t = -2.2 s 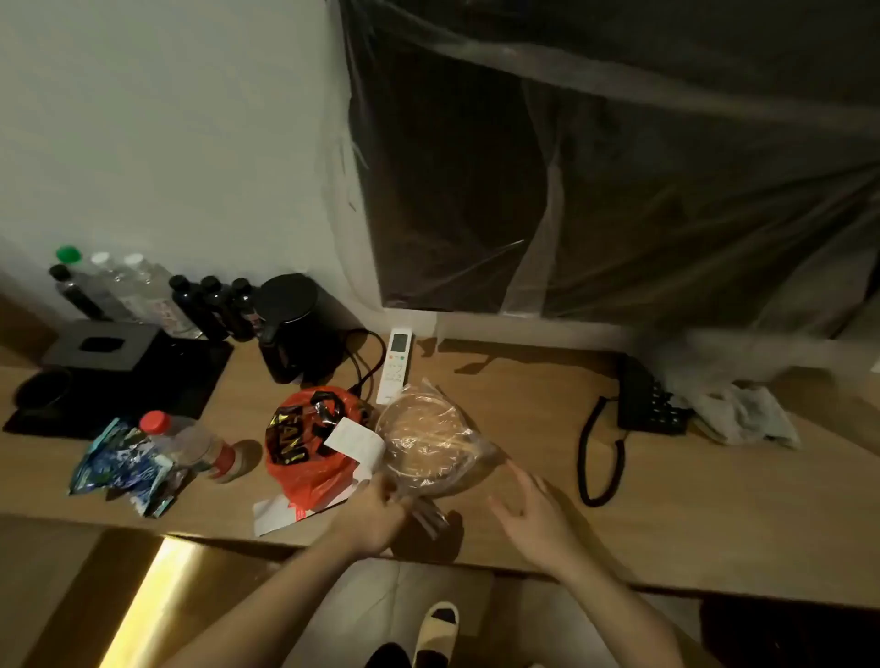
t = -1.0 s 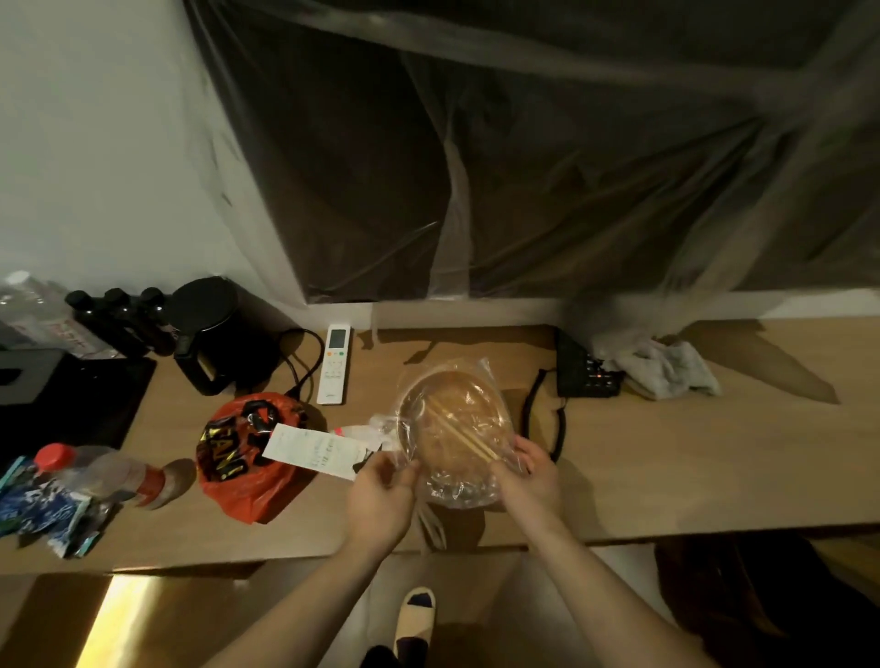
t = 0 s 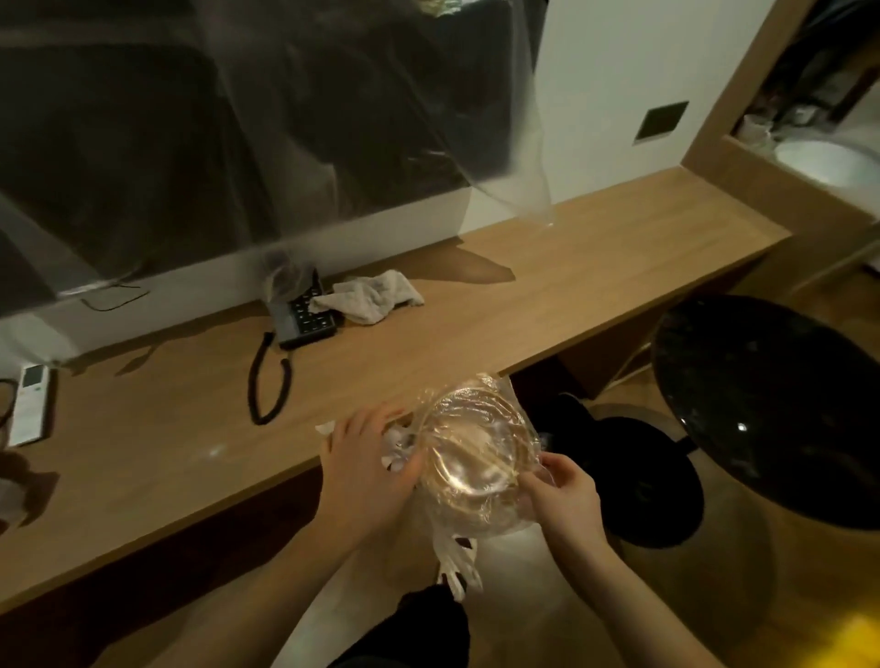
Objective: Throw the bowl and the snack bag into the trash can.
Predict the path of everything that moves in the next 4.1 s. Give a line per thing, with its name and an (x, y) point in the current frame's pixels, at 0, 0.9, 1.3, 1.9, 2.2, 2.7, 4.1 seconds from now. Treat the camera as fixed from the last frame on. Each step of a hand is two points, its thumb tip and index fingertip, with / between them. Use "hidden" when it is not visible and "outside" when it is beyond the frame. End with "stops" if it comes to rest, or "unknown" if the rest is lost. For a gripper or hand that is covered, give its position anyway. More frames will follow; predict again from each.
bowl with chopsticks in clear plastic bag: (474, 448) (568, 427) (562, 441) (559, 440) (561, 438) (548, 441) (548, 441)
left hand: (428, 440)/(406, 410) (557, 401)/(549, 401) (554, 420)/(549, 410) (545, 424)/(542, 404) (547, 425)/(543, 406) (544, 438)/(537, 422) (154, 640)/(81, 613)
right hand: (513, 474)/(530, 453) (617, 409)/(620, 403) (599, 426)/(604, 425) (582, 446)/(578, 448) (585, 433)/(584, 435) (580, 436)/(582, 418) (249, 537)/(235, 477)

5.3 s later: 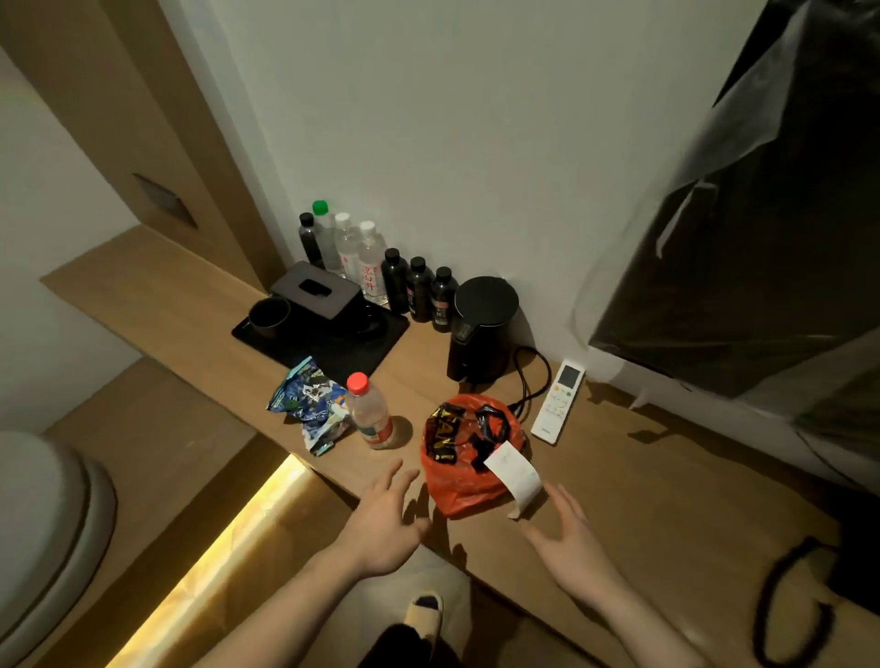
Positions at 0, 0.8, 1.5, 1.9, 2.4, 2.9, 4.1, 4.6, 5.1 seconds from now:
orange plastic bag with receipt: (472, 450) (472, 453) (491, 506) outside outside outside outside outside outside
left hand: (431, 515)/(415, 462) (441, 453)/(433, 436) (450, 498)/(456, 474) (564, 653)/(577, 621) outside outside outside outside outside
right hand: (514, 515)/(542, 473) (497, 470)/(509, 461) (530, 539)/(551, 525) outside outside outside unknown

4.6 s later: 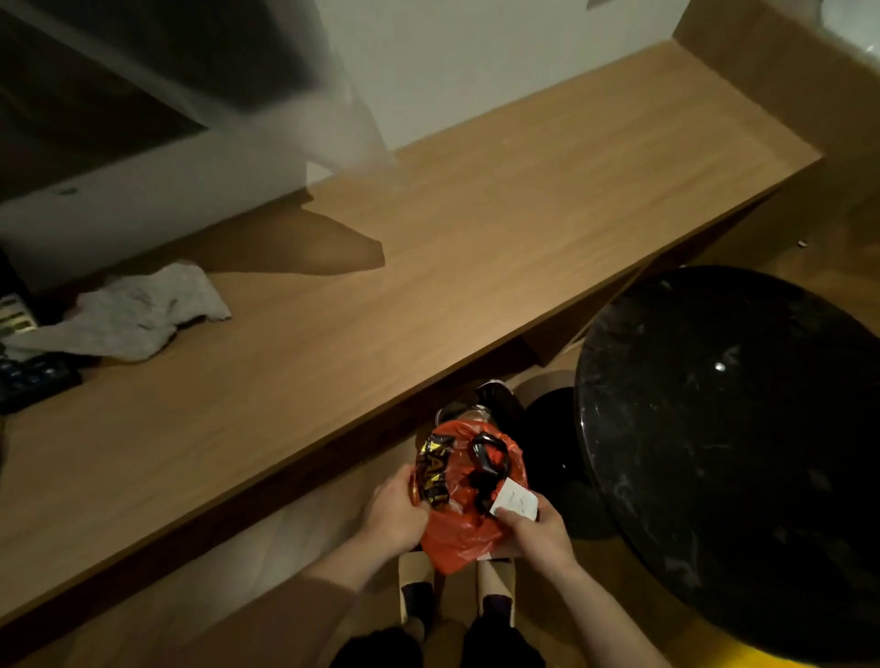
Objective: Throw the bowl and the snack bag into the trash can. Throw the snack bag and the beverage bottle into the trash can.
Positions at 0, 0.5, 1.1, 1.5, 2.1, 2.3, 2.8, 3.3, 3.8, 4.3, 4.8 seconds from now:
orange plastic bag with receipt: (466, 486) (481, 455) (488, 432) (476, 426) stops
left hand: (431, 500)/(430, 471) (455, 463)/(449, 435) (464, 442)/(455, 412) (458, 463)/(457, 442) outside/(210, 654) outside unknown
right hand: (499, 517)/(516, 498) (499, 470)/(506, 471) (498, 443)/(517, 436) (489, 467)/(505, 441) (414, 595)/(388, 510) outside/(227, 627) outside unknown

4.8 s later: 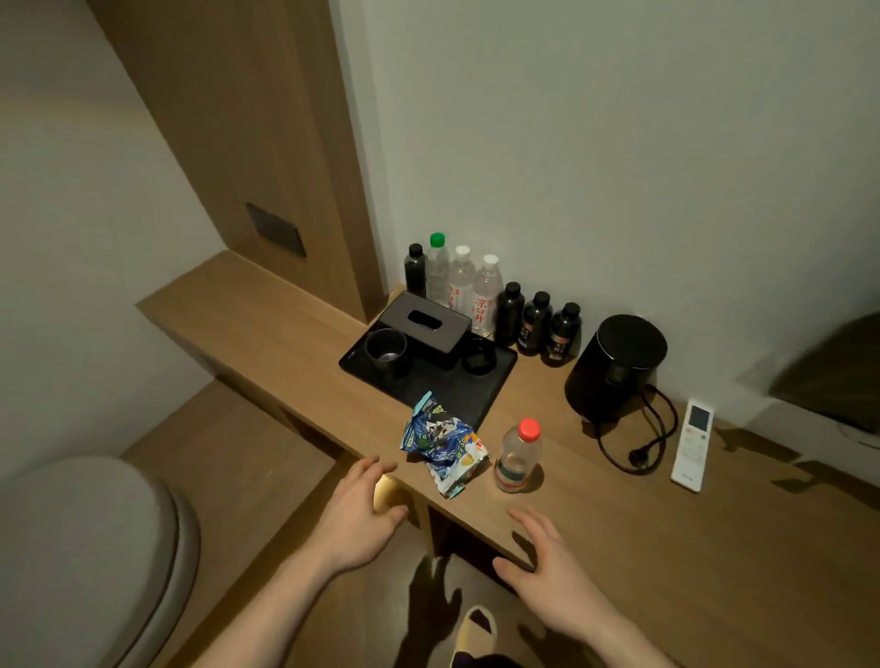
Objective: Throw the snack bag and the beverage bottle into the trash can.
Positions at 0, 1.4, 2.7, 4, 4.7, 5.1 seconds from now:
blue snack bag: (444, 443) (400, 383) (567, 642) outside hidden outside
clear bottle with red cap: (518, 456) (518, 456) outside hidden hidden hidden
left hand: (405, 505)/(397, 460) (388, 365)/(387, 357) (569, 590)/(578, 583) outside unknown
right hand: (494, 556)/(505, 502) (505, 476)/(553, 452) outside unknown

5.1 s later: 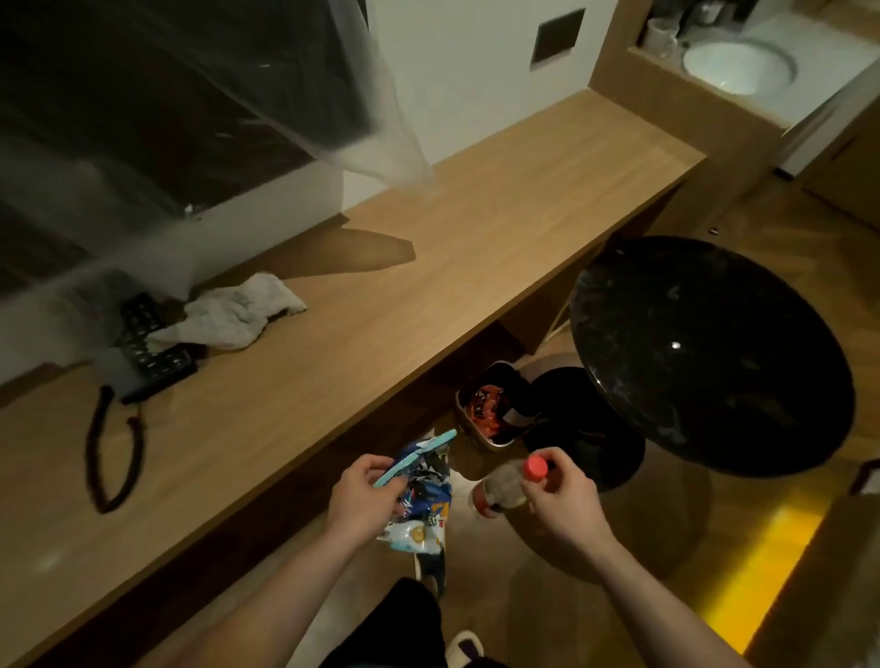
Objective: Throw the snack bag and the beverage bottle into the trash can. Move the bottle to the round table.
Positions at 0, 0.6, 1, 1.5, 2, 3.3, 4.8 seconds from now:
blue snack bag: (419, 496) (460, 397) (474, 398) (502, 391) (507, 364) hidden hidden
clear bottle with red cap: (505, 486) (515, 400) (503, 398) (503, 398) (503, 398) hidden hidden
left hand: (404, 474)/(394, 461) (462, 422)/(454, 406) (468, 418)/(460, 411) (482, 391)/(479, 399) (483, 426)/(470, 413) (280, 498)/(223, 478) outside
right hand: (522, 478)/(526, 458) (515, 412)/(517, 401) (516, 425)/(520, 408) (531, 419)/(533, 414) (520, 409)/(526, 387) (367, 406)/(345, 363) outside

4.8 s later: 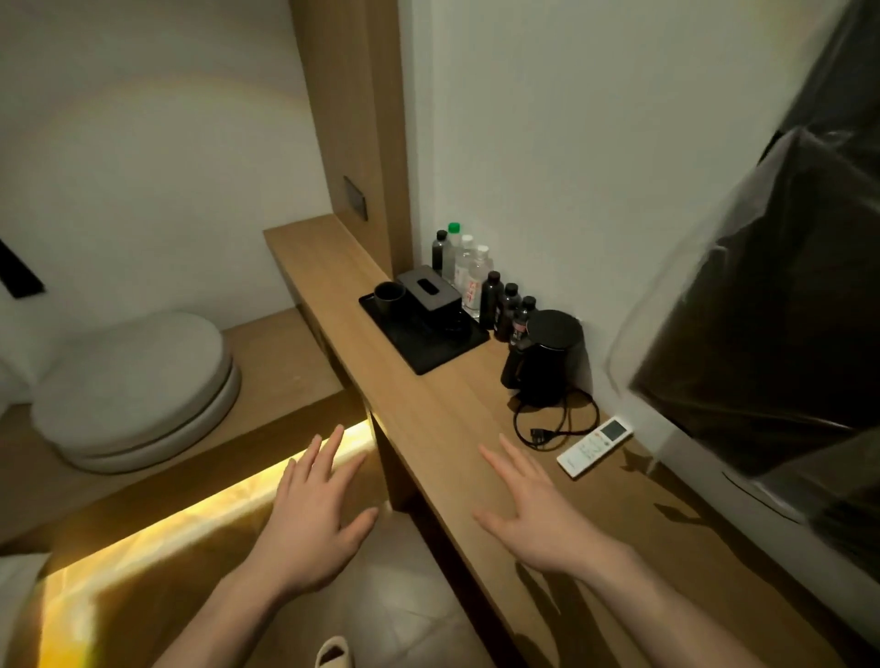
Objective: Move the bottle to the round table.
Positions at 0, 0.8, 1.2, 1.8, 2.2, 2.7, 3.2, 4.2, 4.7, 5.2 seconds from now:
slim dark bottle with black cap: (440, 252) (440, 252) (440, 252) (440, 252) (444, 249) (448, 259) (431, 219) (398, 305) (363, 512) outside
clear bottle with green cap: (454, 251) (454, 251) (454, 251) (454, 251) (454, 251) (448, 253) (437, 217) (392, 346) (290, 636) outside
left hand: (380, 496)/(366, 439) (334, 309)/(347, 278) (355, 261)/(366, 235) (411, 237)/(423, 224) (426, 237)/(439, 226) (430, 241)/(440, 238) (417, 197)/(426, 185) (378, 273)/(391, 263) (323, 479)/(352, 477) outside
right hand: (472, 506)/(480, 437) (391, 336)/(420, 298) (407, 278)/(433, 250) (424, 239)/(449, 226) (436, 234)/(452, 223) (448, 237)/(451, 233) (437, 201)/(441, 190) (386, 326)/(402, 312) (281, 602)/(308, 596) outside

